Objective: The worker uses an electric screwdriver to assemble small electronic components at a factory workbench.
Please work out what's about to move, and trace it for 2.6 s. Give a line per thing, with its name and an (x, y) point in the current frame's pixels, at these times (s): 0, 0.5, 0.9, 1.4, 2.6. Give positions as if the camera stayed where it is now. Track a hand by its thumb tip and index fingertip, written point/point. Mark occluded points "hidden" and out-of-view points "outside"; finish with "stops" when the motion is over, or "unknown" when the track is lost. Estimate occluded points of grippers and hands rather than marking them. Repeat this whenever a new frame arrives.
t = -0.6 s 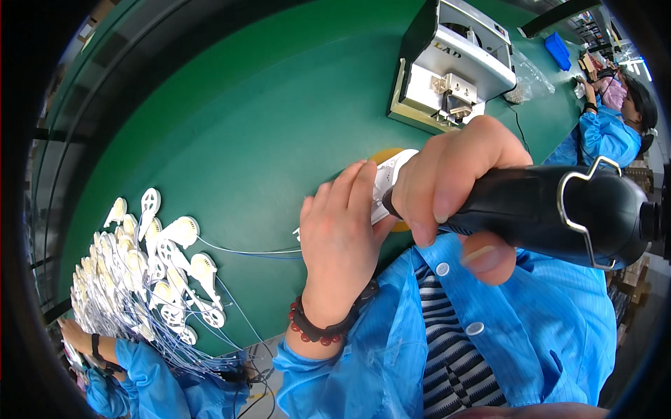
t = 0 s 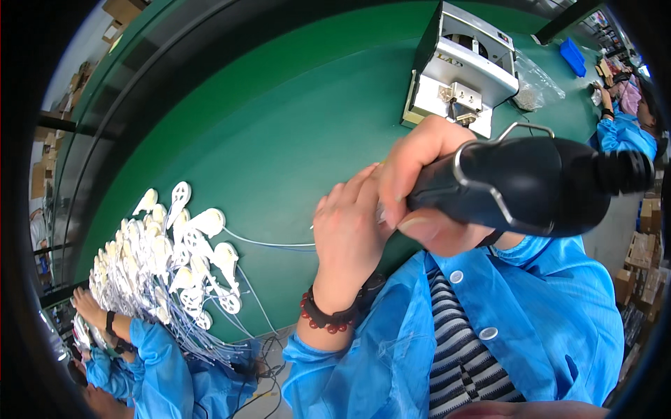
black electric screwdriver: (514, 189) (538, 138) (465, 200) (455, 195) (578, 184)
white curved plastic housing with wire: (362, 215) (376, 216) (203, 20) (289, 53) (530, 10)
left hand: (394, 217)/(379, 172) (389, 218)/(362, 174) (192, 104)/(149, 68) (270, 91)/(248, 55) (356, 177)/(354, 169)
right hand: (421, 252)/(412, 190) (493, 148)/(492, 127) (431, 205)/(443, 183) (434, 203)/(445, 176) (550, 243)/(542, 218)

